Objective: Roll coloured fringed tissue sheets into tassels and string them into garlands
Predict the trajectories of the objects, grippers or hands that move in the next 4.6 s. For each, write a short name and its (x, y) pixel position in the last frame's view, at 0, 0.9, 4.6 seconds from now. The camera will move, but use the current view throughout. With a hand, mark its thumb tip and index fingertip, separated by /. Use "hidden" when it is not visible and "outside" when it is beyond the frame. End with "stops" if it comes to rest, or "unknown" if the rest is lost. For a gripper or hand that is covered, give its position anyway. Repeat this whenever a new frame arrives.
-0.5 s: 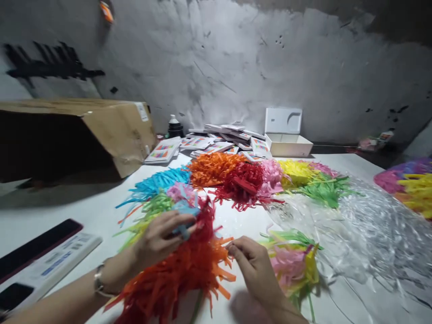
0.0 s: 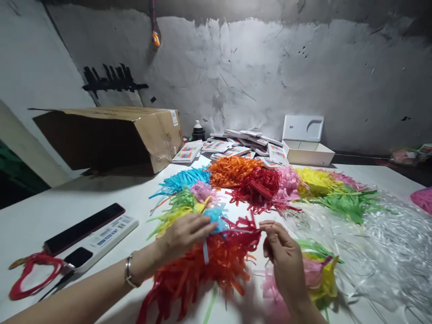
red tissue tassel: (238, 236) (225, 322) hidden
blue tissue tassel: (212, 221) (207, 222) (216, 308)
needle with white string: (262, 230) (258, 283) hidden
left hand: (199, 228)/(217, 227) (248, 293)/(247, 297) (237, 271)/(242, 270)
right hand: (267, 230)/(259, 231) (260, 298)/(252, 307) unknown

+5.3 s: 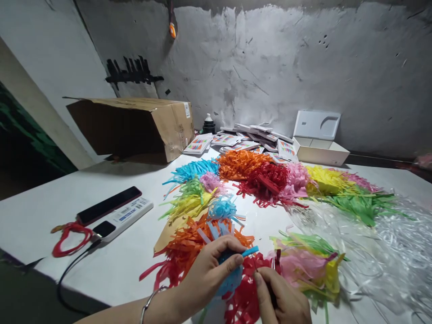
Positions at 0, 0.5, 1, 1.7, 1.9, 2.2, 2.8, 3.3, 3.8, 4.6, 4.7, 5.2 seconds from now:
red tissue tassel: hidden hidden (245, 300) (242, 304) (239, 303) (260, 296) (294, 286) (323, 277) stops
blue tissue tassel: (228, 274) (229, 274) (233, 269) (232, 269) (231, 275) (229, 275) (306, 273) (318, 277) stops
orange tissue tassel: (197, 241) (197, 241) (197, 241) (197, 241) (197, 241) (197, 241) (197, 241) (228, 250) (224, 267) stops
needle with white string: hidden hidden hidden hidden hidden hidden (248, 259) (258, 240) (247, 251) (246, 253) stops
left hand: (245, 257)/(246, 256) (245, 257)/(245, 258) (250, 272)/(247, 272) (253, 273)/(249, 279) (255, 269)/(245, 278) (243, 257)/(238, 267) (242, 251)/(240, 260) (231, 238)/(235, 245) (238, 244)/(242, 245) (238, 245)/(241, 247) (238, 245)/(241, 246) (242, 252)/(243, 254)

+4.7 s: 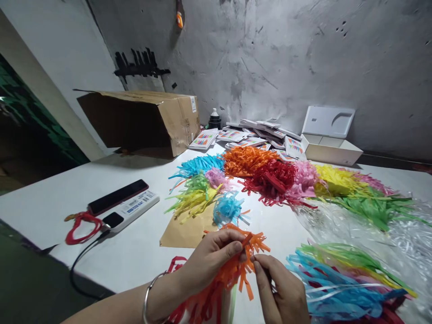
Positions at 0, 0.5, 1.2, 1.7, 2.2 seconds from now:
left hand: (245, 245)/(247, 246) (249, 252)/(249, 254) (246, 269)/(251, 252) (249, 266)/(249, 259) (256, 264)/(251, 269)
right hand: (258, 268)/(248, 268) (256, 271)/(247, 269) (251, 268)/(248, 257) (253, 275)/(254, 255) (250, 277)/(245, 276)

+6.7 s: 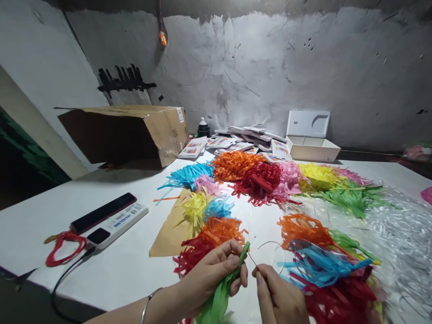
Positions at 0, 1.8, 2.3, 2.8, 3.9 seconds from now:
green tissue tassel: (219, 297) (237, 264) stops
yellow tissue tassel: (196, 209) (196, 209) (188, 215) (196, 233) (215, 282)
needle with white string: (253, 261) hidden hidden (247, 240) (246, 253)
left hand: (242, 255)/(240, 257) (200, 184)/(199, 181) (195, 186)/(195, 185) (207, 210)/(210, 205) (239, 258)/(236, 268)

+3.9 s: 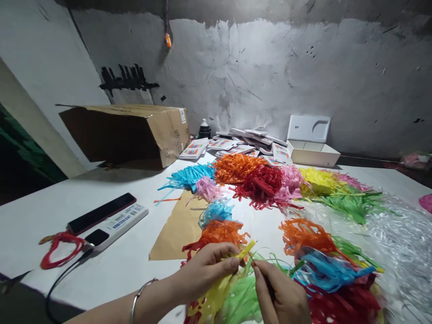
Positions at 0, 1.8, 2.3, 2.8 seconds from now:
yellow tissue tassel: (219, 288) (227, 275) stops
pink tissue tassel: (207, 188) (209, 188) (203, 226) (222, 267)
left hand: (245, 263)/(242, 274) (213, 168)/(214, 165) (215, 213)/(217, 207) (213, 224)/(215, 214)

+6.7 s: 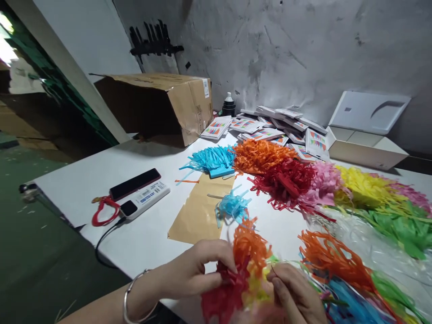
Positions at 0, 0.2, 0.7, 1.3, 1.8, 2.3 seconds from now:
yellow tissue tassel: hidden (271, 282) (279, 279) (291, 276) stops
pink tissue tassel: hidden (265, 322) (277, 307) (305, 291) stops
red tissue tassel: (224, 293) (238, 300) (244, 288) (246, 295) (239, 291) (240, 292)
needle with white string: hidden hidden (278, 264) (267, 262) (263, 266) (265, 268)
left hand: (229, 273)/(235, 279) (244, 284)/(252, 295) (256, 272)/(251, 276) (260, 272)/(257, 277) (253, 267)/(251, 266) (256, 269)/(250, 272)

